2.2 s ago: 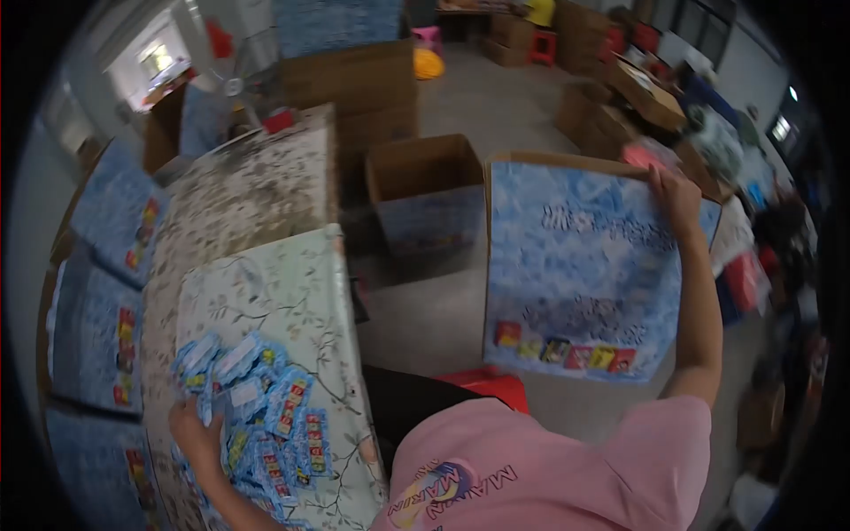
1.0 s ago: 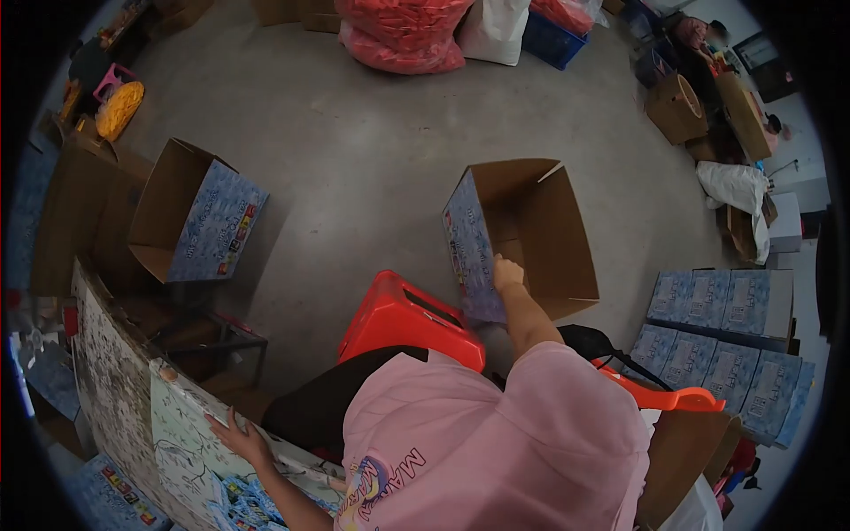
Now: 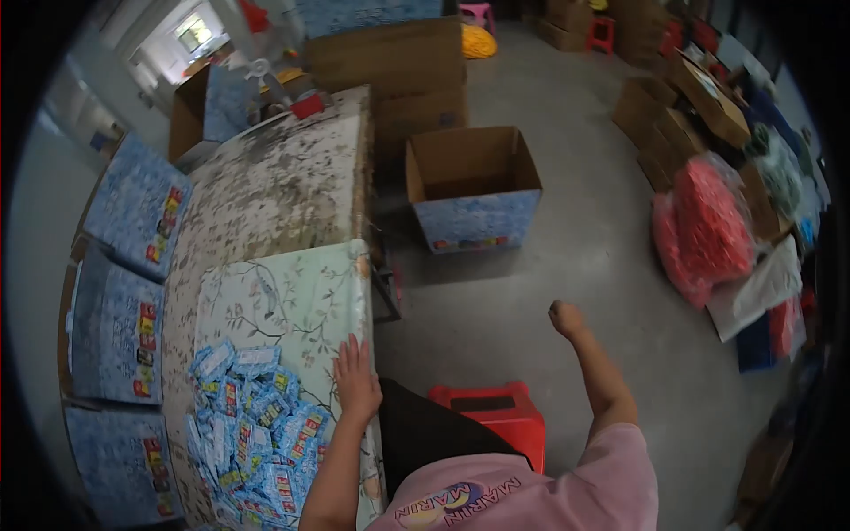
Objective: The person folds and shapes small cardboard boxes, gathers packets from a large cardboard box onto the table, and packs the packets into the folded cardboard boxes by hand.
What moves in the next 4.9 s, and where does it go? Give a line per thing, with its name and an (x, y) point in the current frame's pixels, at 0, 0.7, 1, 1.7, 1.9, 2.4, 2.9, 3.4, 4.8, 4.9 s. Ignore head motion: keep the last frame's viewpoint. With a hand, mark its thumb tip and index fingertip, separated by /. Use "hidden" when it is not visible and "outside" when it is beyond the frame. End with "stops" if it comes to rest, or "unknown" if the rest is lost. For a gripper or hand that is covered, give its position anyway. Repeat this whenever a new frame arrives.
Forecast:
large blue printed cardboard carton: (473, 189) (473, 189) (492, 216) (633, 438) (624, 467) hidden hidden hidden hidden hidden
loose pile of blue packets: (255, 431) (255, 431) (255, 431) (255, 431) (255, 431) (255, 431) (239, 454) (244, 458) (239, 444) (239, 444)
right hand: (551, 316)/(556, 310) (457, 212)/(454, 193) (476, 274)/(477, 271) (589, 458)/(590, 458) (585, 477)/(588, 472) (309, 435)/(302, 419) (264, 486)/(243, 470) (285, 480)/(266, 470) (290, 530)/(273, 524) (296, 527)/(278, 525)

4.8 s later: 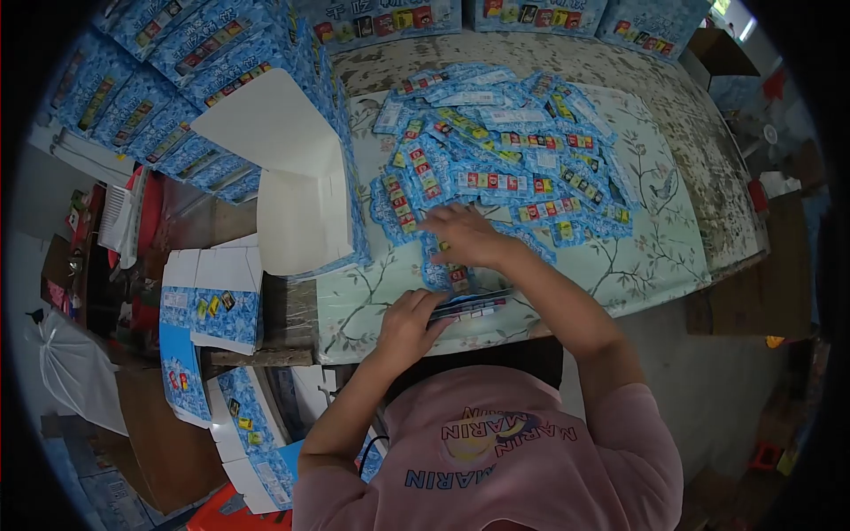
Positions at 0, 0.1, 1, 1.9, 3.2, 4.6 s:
stack of blue packets: (467, 307) (470, 304) (498, 283) (467, 283) (461, 272) (441, 267)
left hand: (444, 323)/(444, 292) (446, 320)/(443, 298) (477, 285)/(471, 270) (449, 292)/(444, 283) (212, 237)/(203, 231) (212, 223)/(209, 226)
right hand: (438, 254)/(434, 225) (440, 260)/(428, 231) (485, 234)/(491, 234) (421, 221)/(413, 210) (488, 302)/(488, 253) (460, 302)/(454, 245)

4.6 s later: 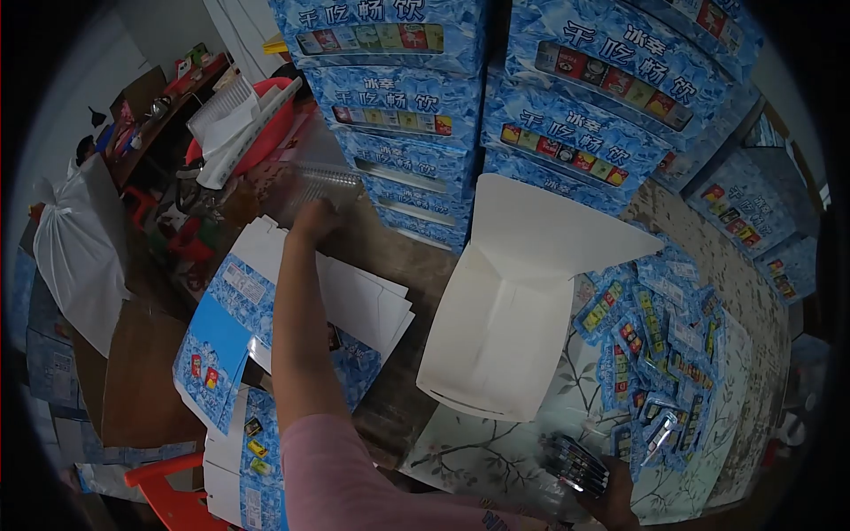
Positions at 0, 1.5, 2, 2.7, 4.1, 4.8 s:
stack of blue packets: (576, 463) (576, 462) (524, 344) (505, 397) (478, 383) (478, 383)
stack of blue packets: hidden hidden hidden hidden (573, 482) (595, 469)
left hand: (341, 217)/(332, 215) (466, 381)/(474, 367) (456, 366)/(458, 346) (455, 367)/(450, 344) (561, 481)/(569, 459) (575, 468)/(574, 462)
right hand: (571, 497)/(601, 457) (575, 492)/(602, 455) (518, 389)/(558, 330) (468, 369)/(479, 355) (650, 437)/(653, 429) (608, 462)/(611, 454)

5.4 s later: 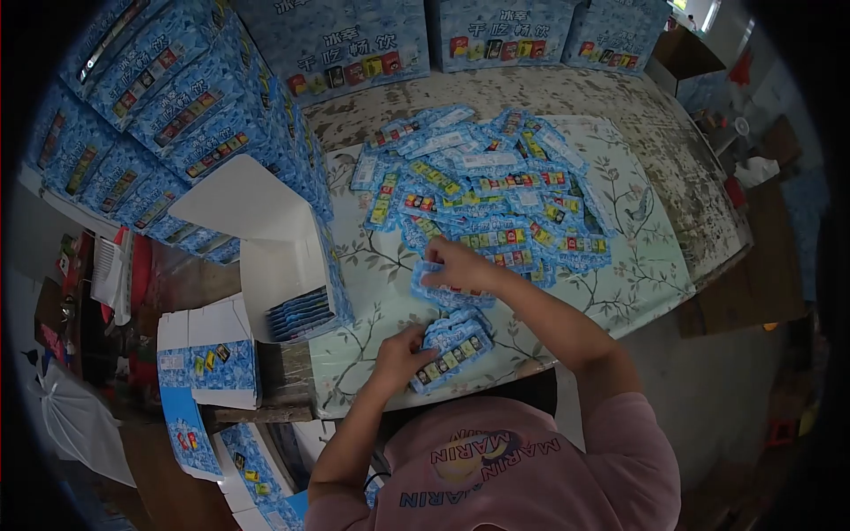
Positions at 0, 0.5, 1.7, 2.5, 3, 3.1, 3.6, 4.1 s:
stack of blue packets: (450, 350) (455, 310) (468, 332) (476, 333) (469, 333) (467, 333) (457, 327) (387, 269)
left hand: (431, 348)/(426, 336) (436, 314)/(432, 305) (455, 343)/(444, 313) (451, 358)/(452, 315) (451, 359)/(447, 310) (446, 359)/(442, 311) (444, 356)/(417, 299) (325, 307)/(301, 287)
right hand: (429, 281)/(432, 259) (487, 205)/(490, 187) (450, 298)/(458, 279) (510, 259)/(518, 223) (423, 242)/(426, 215) (411, 241)/(417, 218) (493, 338)/(485, 299) (414, 308)/(419, 246)

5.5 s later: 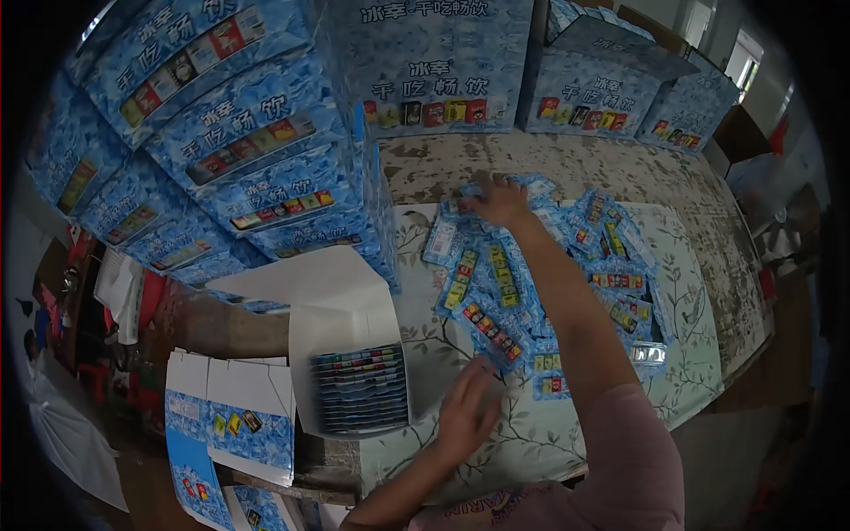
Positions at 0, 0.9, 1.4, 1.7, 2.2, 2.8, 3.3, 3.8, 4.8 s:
stack of blue packets: hidden (512, 435) (502, 435) (523, 410) (493, 396) (495, 389) (532, 431) (495, 442) (342, 348)
loose pile of blue packets: (551, 279) (562, 293) stops
left hand: (497, 402)/(489, 371) (497, 451)/(499, 410) (487, 435)/(478, 431) (505, 428)/(508, 429) (490, 424)/(479, 413) (473, 428)/(471, 407) (508, 450)/(512, 437) (483, 462)/(457, 435) (342, 395)/(319, 373)
right hand: (467, 199)/(480, 179) (563, 357)/(580, 323) (599, 382)/(596, 376) (553, 406)/(549, 400) (537, 396)/(545, 374) (586, 421)/(591, 406) (522, 288)/(537, 269) (528, 449)/(522, 426) (360, 345)/(363, 311)

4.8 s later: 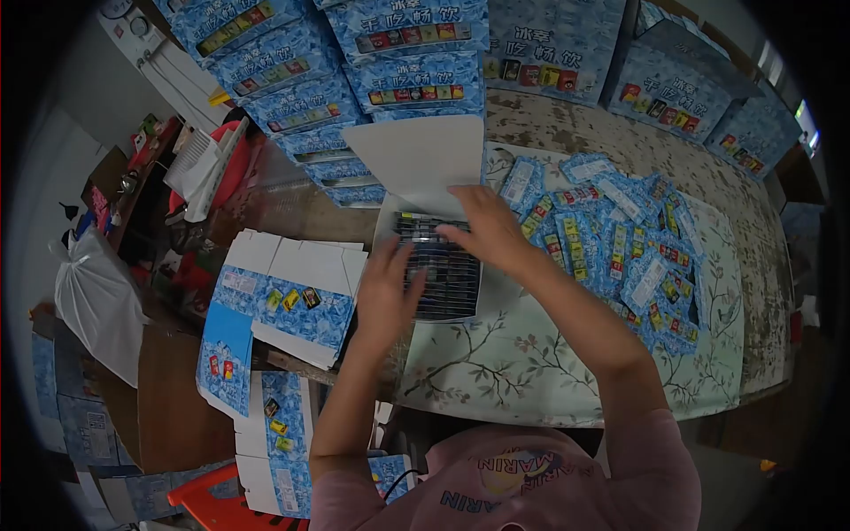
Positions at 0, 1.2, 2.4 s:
small blue display box with white lid: (433, 236) (490, 280) (487, 280)
stack of blue packets: (430, 230) (509, 279) (488, 276)
left hand: (421, 268)/(406, 242) (501, 289)/(488, 255) (462, 263)/(458, 253)
right hand: (449, 229)/(458, 199) (599, 257)/(616, 236) (515, 270)/(529, 250)

